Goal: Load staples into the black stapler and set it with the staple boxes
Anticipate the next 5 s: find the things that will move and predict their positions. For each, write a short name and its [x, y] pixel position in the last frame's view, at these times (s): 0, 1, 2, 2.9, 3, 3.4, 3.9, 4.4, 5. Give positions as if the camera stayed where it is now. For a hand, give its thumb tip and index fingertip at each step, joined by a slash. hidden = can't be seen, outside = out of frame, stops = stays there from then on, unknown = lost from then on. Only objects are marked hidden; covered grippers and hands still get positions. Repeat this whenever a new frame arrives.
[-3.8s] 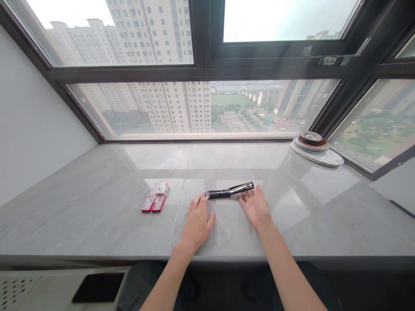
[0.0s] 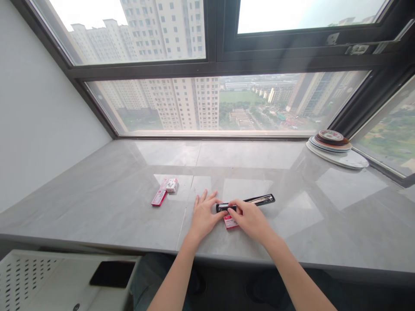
black stapler: [244, 204] [234, 200] [237, 208] stops
pink staple box: [159, 198] [159, 198] [159, 198] [188, 213] [205, 214] [229, 215] [230, 212] stops
pink staple box: [164, 184] [164, 184] [164, 184] [164, 184] [164, 184] [164, 184] [163, 186] [215, 211] [228, 214]
left hand: [227, 211]/[224, 207] [215, 210]/[224, 199] [225, 227]/[231, 202] [193, 221]/[191, 206] [208, 222]/[205, 207] [237, 234]/[236, 208] [163, 190]/[165, 179] [213, 223]/[217, 204] [226, 208]/[225, 203]
right hand: [231, 209]/[230, 208] [237, 204]/[238, 200] [237, 209]/[233, 203] [237, 209]/[237, 202] [237, 210]/[236, 202] [237, 211]/[233, 204] [238, 210]/[237, 202] [238, 209]/[237, 203] [241, 207]/[232, 203]

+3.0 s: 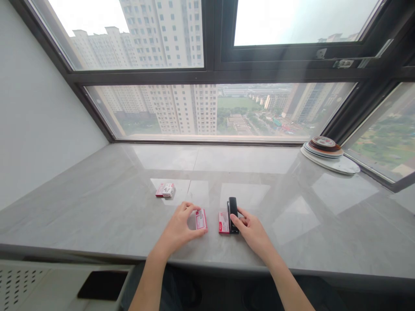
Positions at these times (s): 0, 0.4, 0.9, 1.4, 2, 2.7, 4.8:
black stapler: [233, 214] [233, 215] [233, 214] [233, 214] [233, 215] [234, 217] [297, 198]
pink staple box: [224, 223] [224, 223] [224, 223] [224, 223] [224, 227] [225, 231] [289, 209]
pink staple box: [201, 219] [224, 221] [225, 217] [225, 217] [225, 217] [225, 227] [290, 207]
pink staple box: [160, 190] [160, 190] [159, 191] [212, 217] [224, 219] [225, 220] [292, 202]
small white patterned box: [169, 190] [169, 190] [169, 190] [169, 190] [169, 190] [196, 193] [282, 189]
left hand: [204, 228]/[202, 212] [234, 240]/[233, 213] [159, 195]/[162, 184] [209, 229]/[213, 209] [223, 213]/[222, 208] [195, 188]/[196, 192] [280, 194]/[274, 202]
right hand: [233, 215]/[233, 207] [233, 216]/[230, 209] [234, 215]/[234, 207] [234, 214]/[234, 208] [237, 212]/[229, 208] [228, 235]/[234, 208] [301, 212]/[305, 195]

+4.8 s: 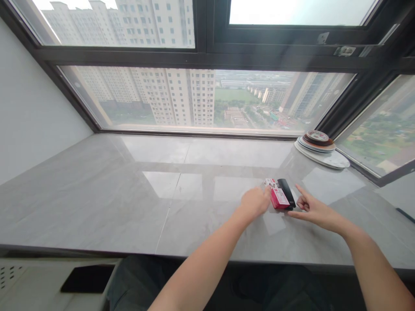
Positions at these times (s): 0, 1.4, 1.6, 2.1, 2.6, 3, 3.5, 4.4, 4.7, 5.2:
black stapler: [287, 194] [286, 194] [286, 194] [286, 194] [286, 194] [286, 194] [286, 194] [286, 194] [287, 193] [243, 201]
pink staple box: [278, 205] [275, 204] [275, 204] [275, 204] [275, 204] [275, 204] [275, 204] [275, 204] [276, 204] [232, 213]
pink staple box: [279, 202] [277, 201] [277, 201] [277, 201] [277, 201] [277, 201] [277, 201] [277, 201] [277, 201] [233, 209]
pink staple box: [281, 197] [279, 197] [279, 197] [279, 197] [279, 197] [279, 197] [279, 197] [279, 197] [279, 197] [234, 204]
small white patterned box: [272, 184] [269, 184] [269, 184] [269, 184] [269, 184] [269, 184] [269, 184] [269, 184] [270, 184] [232, 190]

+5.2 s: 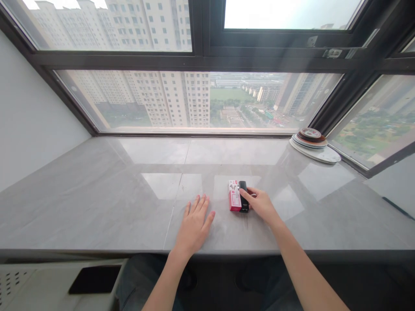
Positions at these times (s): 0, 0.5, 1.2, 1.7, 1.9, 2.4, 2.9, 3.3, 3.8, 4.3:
black stapler: [244, 196] [223, 203] [228, 207] [227, 206] [229, 208] [211, 204] [225, 201] stops
pink staple box: [234, 207] [219, 208] [195, 209] [195, 207] [201, 216] [203, 219] [207, 223] [209, 223] [218, 220] [212, 222]
pink staple box: [235, 204] [212, 198] [178, 190] stops
pink staple box: [235, 199] [201, 204] [168, 204] [164, 211] stops
small white patterned box: [233, 186] [199, 190] [198, 186] stops
left hand: [212, 214]/[212, 198] [206, 206]/[200, 191] [173, 202]/[171, 192] [206, 208]/[199, 193] [205, 216]/[202, 208] [213, 231]/[212, 211] [205, 230]/[208, 210] [206, 229]/[206, 219] [207, 230]/[207, 216] [207, 228]/[208, 213]
right hand: [242, 191]/[240, 190] [223, 197]/[222, 196] [227, 200]/[227, 198] [224, 205]/[228, 195] [229, 208]/[228, 199] [198, 204]/[200, 202] [254, 191]/[248, 191] [216, 217]/[218, 227] [228, 209]/[230, 212] [208, 204]/[208, 205]

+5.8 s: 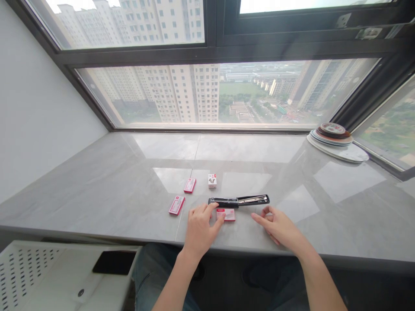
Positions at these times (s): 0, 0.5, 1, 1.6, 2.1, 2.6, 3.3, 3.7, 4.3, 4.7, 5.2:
black stapler: [239, 201] [227, 199] [226, 195] [233, 199] [242, 204] [212, 198] [174, 184] stops
pink staple box: [226, 214] [225, 214] [225, 215] [190, 207] hidden hidden hidden [165, 190] stops
pink staple box: [190, 185] [190, 185] [190, 185] [190, 185] [198, 181] [197, 185] [175, 179] [163, 176] stops
small white patterned box: [212, 181] [212, 181] [212, 181] [212, 181] [212, 180] [205, 185] [168, 176] stops
left hand: [221, 214]/[220, 206] [230, 218]/[222, 207] [229, 223]/[228, 214] [196, 205]/[193, 200] [210, 195]/[207, 178] [205, 199]/[209, 188] [164, 184]/[167, 172] [206, 199]/[211, 188] [226, 207]/[226, 191] unknown
right hand: [253, 214]/[260, 219] [233, 197]/[235, 194] [229, 198]/[230, 196] [236, 200]/[238, 199] [241, 202]/[239, 198] [213, 198]/[212, 190] [185, 179]/[192, 174] [238, 205]/[236, 190] [243, 207]/[240, 191] [242, 207]/[241, 191] [240, 209]/[242, 191]

